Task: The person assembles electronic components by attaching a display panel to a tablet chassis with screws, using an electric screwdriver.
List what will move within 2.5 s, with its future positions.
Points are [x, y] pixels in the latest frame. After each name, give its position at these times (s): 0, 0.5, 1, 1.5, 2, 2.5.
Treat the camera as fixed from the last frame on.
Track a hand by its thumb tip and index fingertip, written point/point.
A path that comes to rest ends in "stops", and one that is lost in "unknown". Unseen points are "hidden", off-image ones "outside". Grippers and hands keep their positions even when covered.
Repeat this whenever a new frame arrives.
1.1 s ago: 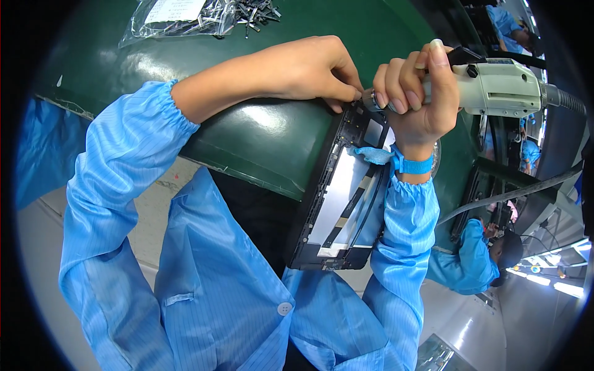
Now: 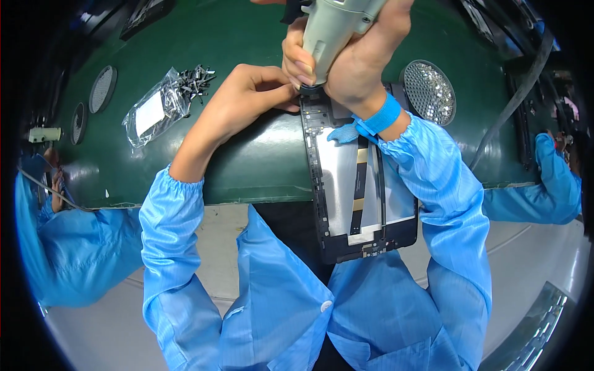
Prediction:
pale green electric screwdriver: [331, 28] [337, 23] [332, 29] [306, 33] [312, 36] [320, 26]
right hand: [443, 17]/[279, 44] [278, 15]/[288, 27] [385, 3]/[251, 24] [234, 34]/[242, 27] [242, 31]/[252, 33] [252, 17]/[266, 26]

